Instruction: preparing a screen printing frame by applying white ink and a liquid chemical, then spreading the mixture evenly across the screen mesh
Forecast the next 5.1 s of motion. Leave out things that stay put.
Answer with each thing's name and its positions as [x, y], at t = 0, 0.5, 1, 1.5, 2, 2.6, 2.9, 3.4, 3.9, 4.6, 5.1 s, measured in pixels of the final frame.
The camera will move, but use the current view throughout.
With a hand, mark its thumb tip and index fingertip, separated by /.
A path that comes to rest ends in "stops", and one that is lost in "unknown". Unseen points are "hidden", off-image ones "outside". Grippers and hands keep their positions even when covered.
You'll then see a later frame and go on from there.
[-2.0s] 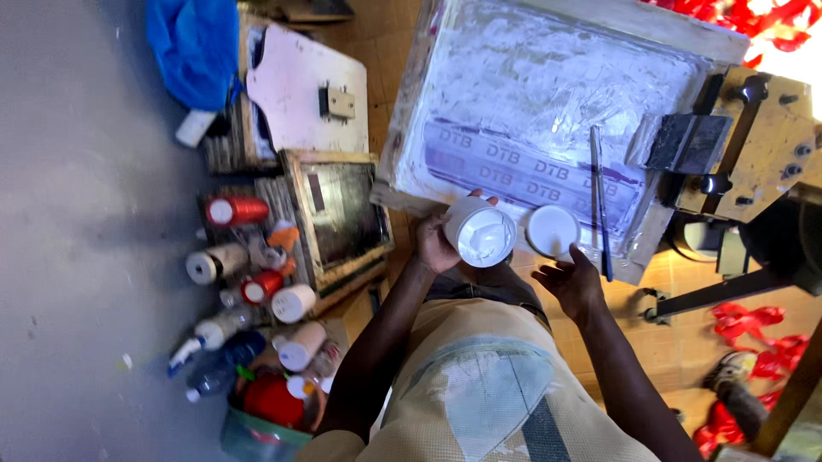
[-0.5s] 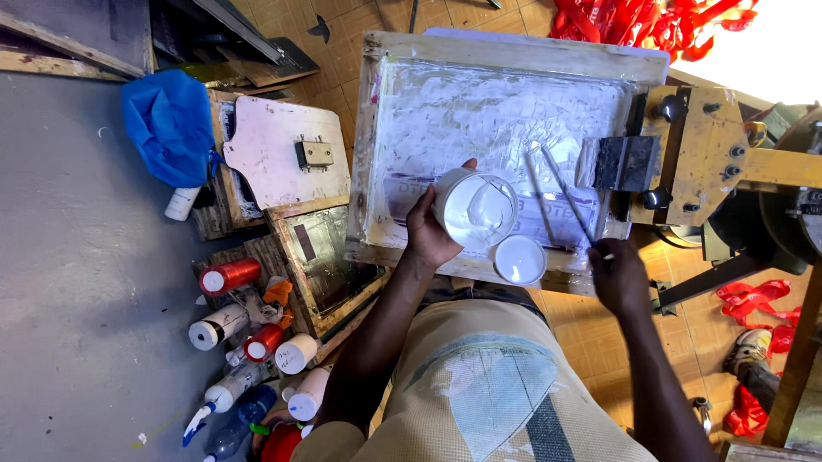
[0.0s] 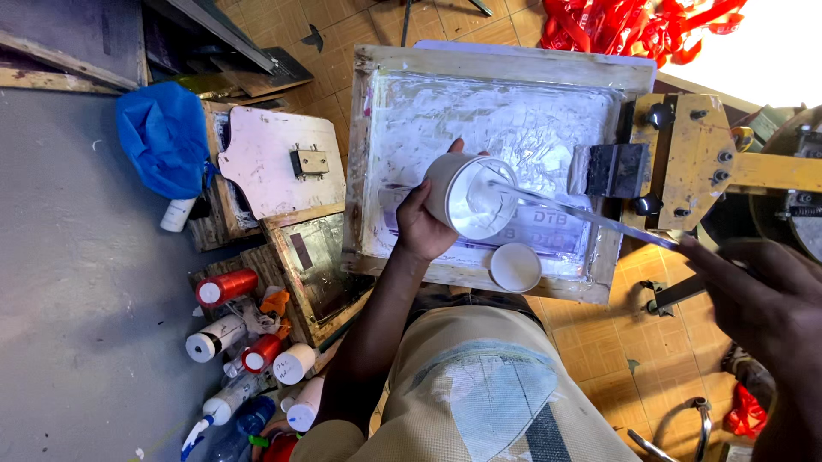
white ink tub: [469, 195] [443, 182] [448, 176] [437, 169] [434, 158] [454, 160] [451, 171] [446, 155] [457, 157] [456, 137] [460, 137]
long ink spatula with blue handle: [604, 223] [556, 213] [571, 181] [568, 164] [560, 177] [575, 182] [565, 187] [551, 196] [571, 171] [581, 171] [584, 160]
left hand: [429, 184]/[460, 143] [404, 172]/[429, 131] [415, 139]/[445, 133] [412, 149]/[431, 114] [395, 155]/[417, 87] [429, 122]/[452, 110] [429, 140]/[454, 115] [423, 128]/[439, 98] [435, 122]/[452, 107] [431, 110]/[448, 67] [431, 110]/[449, 72]
right hand: [697, 266]/[683, 240] [650, 262]/[603, 231] [697, 221]/[623, 196] [655, 214]/[611, 174] [629, 223]/[599, 193] [664, 216]/[601, 198] [667, 223]/[585, 200] [649, 237]/[573, 204] [632, 209]/[582, 172] [617, 213]/[589, 168] [576, 168]/[587, 167]

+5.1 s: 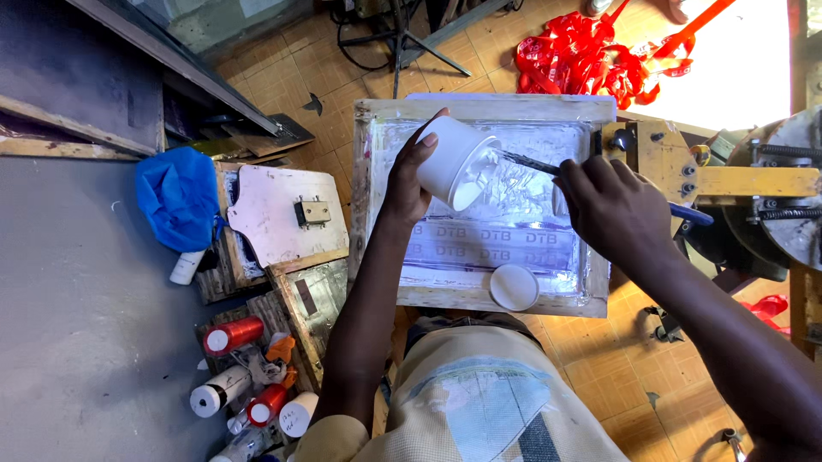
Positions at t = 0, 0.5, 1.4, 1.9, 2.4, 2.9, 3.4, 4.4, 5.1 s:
white ink tub: [457, 163] [462, 166] [457, 145] [455, 145] [456, 151] [447, 158] [420, 155] [391, 233] [400, 234]
long ink spatula with blue handle: [565, 173] [566, 167] [536, 182] [523, 204] [517, 216] [522, 211] [563, 196] [517, 216] [533, 218]
left hand: [431, 140]/[444, 112] [437, 136]/[452, 118] [429, 130]/[438, 88] [425, 125]/[438, 86] [421, 118]/[438, 97] [420, 129]/[430, 115] [385, 141]/[394, 111] [356, 227]/[365, 212] [365, 223]/[374, 206]
right hand: [559, 180]/[568, 179] [590, 189]/[569, 159] [542, 191]/[527, 181] [529, 209]/[513, 202] [526, 222]/[504, 224] [535, 219]/[515, 218] [575, 207]/[557, 206] [519, 217]/[516, 224] [535, 221]/[535, 219]

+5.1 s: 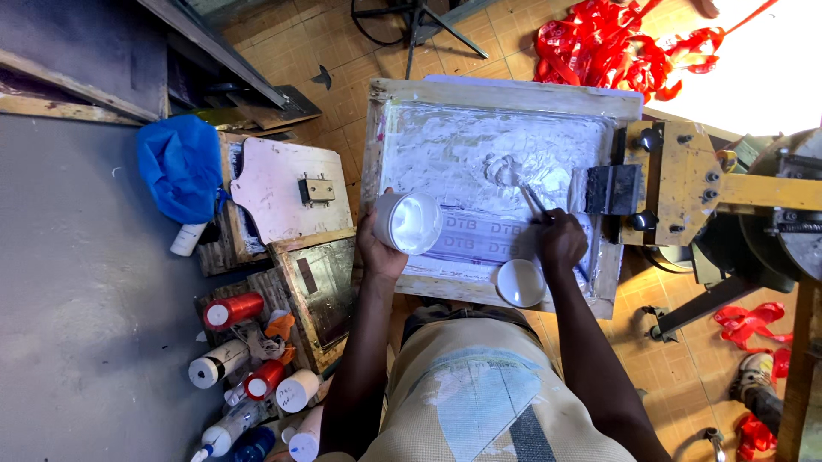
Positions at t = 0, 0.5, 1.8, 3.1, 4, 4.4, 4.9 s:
white ink tub: [407, 222] [420, 218] [426, 218] [420, 230] [409, 228] [384, 221] [376, 219]
long ink spatula with blue handle: [543, 214] [548, 224] [561, 223] [581, 241] [440, 261] [444, 276] [469, 271]
left hand: [372, 209]/[382, 191] [382, 198]/[400, 185] [393, 205]/[415, 198] [386, 218]/[407, 213] [372, 225]/[396, 215] [347, 222]/[370, 204] [336, 221]/[367, 203]
right hand: [546, 218]/[545, 216] [558, 238]/[560, 232] [578, 244]/[580, 238] [590, 270]/[599, 269] [466, 308]/[463, 293] [481, 320]/[475, 303] [501, 322]/[497, 303]

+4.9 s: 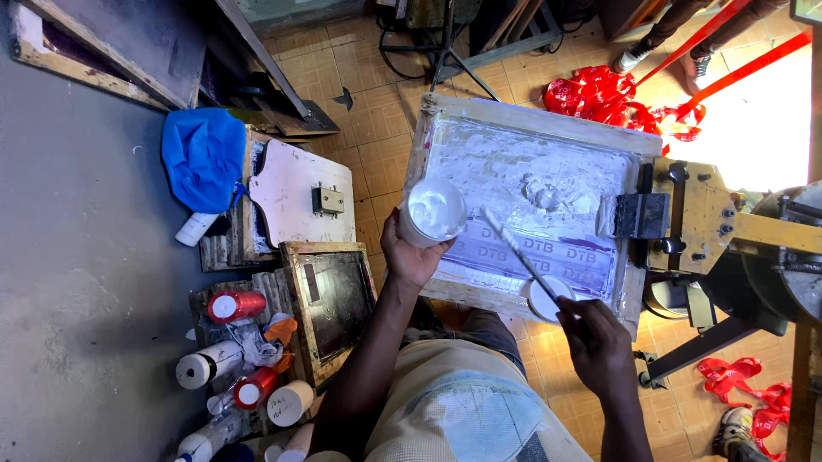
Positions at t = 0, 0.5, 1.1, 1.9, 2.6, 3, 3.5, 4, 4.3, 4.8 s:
white ink tub: [433, 213] [452, 241] [442, 231] [442, 234] [463, 249] [463, 244] [442, 232] [459, 242] [453, 234] [440, 221]
long ink spatula with blue handle: [530, 267] [493, 260] [510, 278] [558, 250] [508, 278] [523, 280] [552, 280] [497, 264] [503, 271] [533, 279]
left hand: [396, 210]/[425, 198] [414, 231]/[446, 229] [403, 217]/[434, 209] [404, 226]/[432, 217] [425, 232]/[456, 234] [428, 224]/[454, 228] [404, 219]/[437, 217] [423, 230]/[450, 231] [415, 221]/[439, 224] [404, 211]/[434, 207]
right hand: [562, 318]/[558, 299] [526, 306]/[521, 287] [565, 330]/[550, 309] [577, 311]/[582, 287] [554, 319]/[539, 302] [586, 332]/[567, 313] [587, 329]/[583, 308] [540, 308]/[528, 288] [551, 314]/[533, 298] [584, 326]/[568, 308]

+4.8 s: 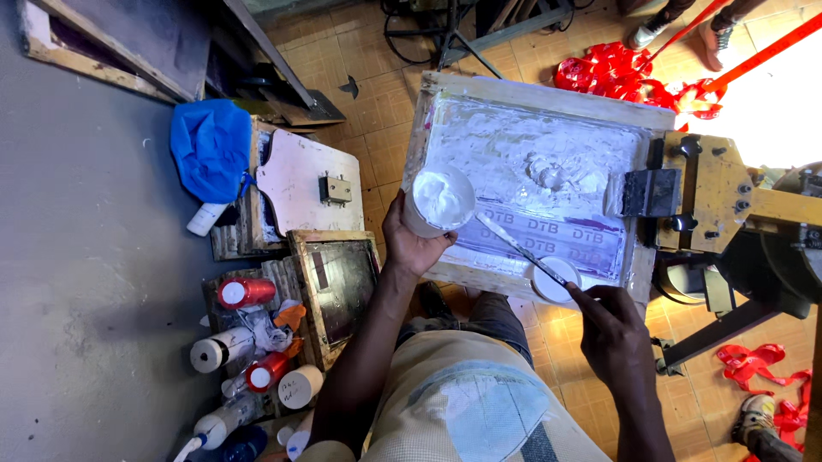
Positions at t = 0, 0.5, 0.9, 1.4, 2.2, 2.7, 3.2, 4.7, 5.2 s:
white ink tub: [438, 201] [460, 193] [469, 186] [438, 173] [450, 216] [435, 196] [470, 223] [450, 214] [442, 214]
long ink spatula with blue handle: [532, 258] [526, 216] [508, 213] [538, 243] [501, 240] [543, 247] [511, 235] [520, 246] [588, 242]
left hand: [400, 192]/[431, 188] [423, 186]/[453, 183] [430, 182]/[455, 177] [402, 177]/[430, 161] [406, 207]/[447, 195] [393, 190]/[430, 177] [435, 209]/[464, 201] [410, 211]/[437, 199] [409, 213]/[439, 198]
right hand: [584, 304]/[568, 286] [547, 271]/[546, 248] [551, 264]/[537, 247] [592, 296]/[575, 276] [552, 282]/[536, 268] [586, 294]/[578, 276] [558, 273]/[550, 259] [575, 288]/[554, 274] [606, 294]/[610, 274]

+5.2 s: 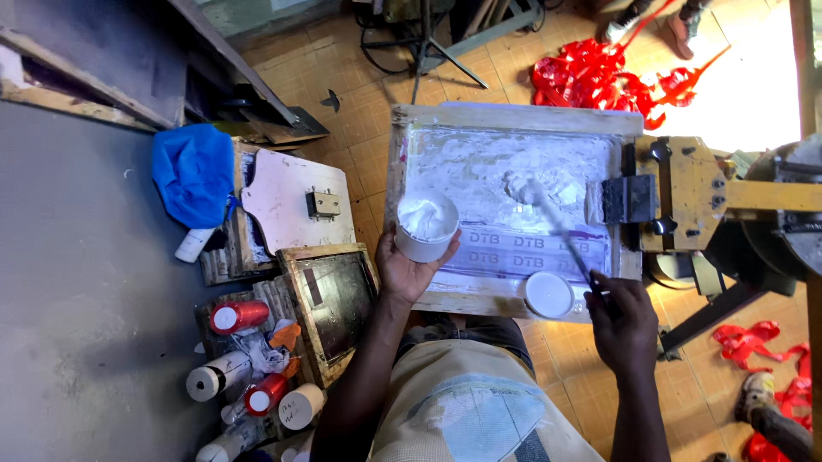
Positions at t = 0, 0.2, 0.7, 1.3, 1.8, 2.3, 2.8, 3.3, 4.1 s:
white ink tub: [425, 226] [466, 238] [499, 253] [559, 276] [676, 301] [721, 278] [721, 269] [727, 277] [741, 262]
long ink spatula with blue handle: [569, 244] [593, 240] [589, 231] [620, 239] [728, 303] [740, 285] [744, 269] [728, 306] hidden
left hand: [392, 228]/[422, 210] [434, 236]/[461, 222] [467, 251]/[495, 240] [530, 275]/[556, 260] [652, 275]/[675, 282] [704, 258]/[712, 268] [702, 246]/[710, 257] [713, 251]/[721, 262] [731, 235]/[736, 247]
right hand: [590, 293]/[592, 274] [602, 287]/[607, 270] [598, 268]/[601, 254] [634, 275]/[638, 263] [715, 343]/[720, 339] [736, 318]/[738, 314] [744, 276]/[743, 275] [722, 313]/[716, 309] [744, 260]/[754, 260]

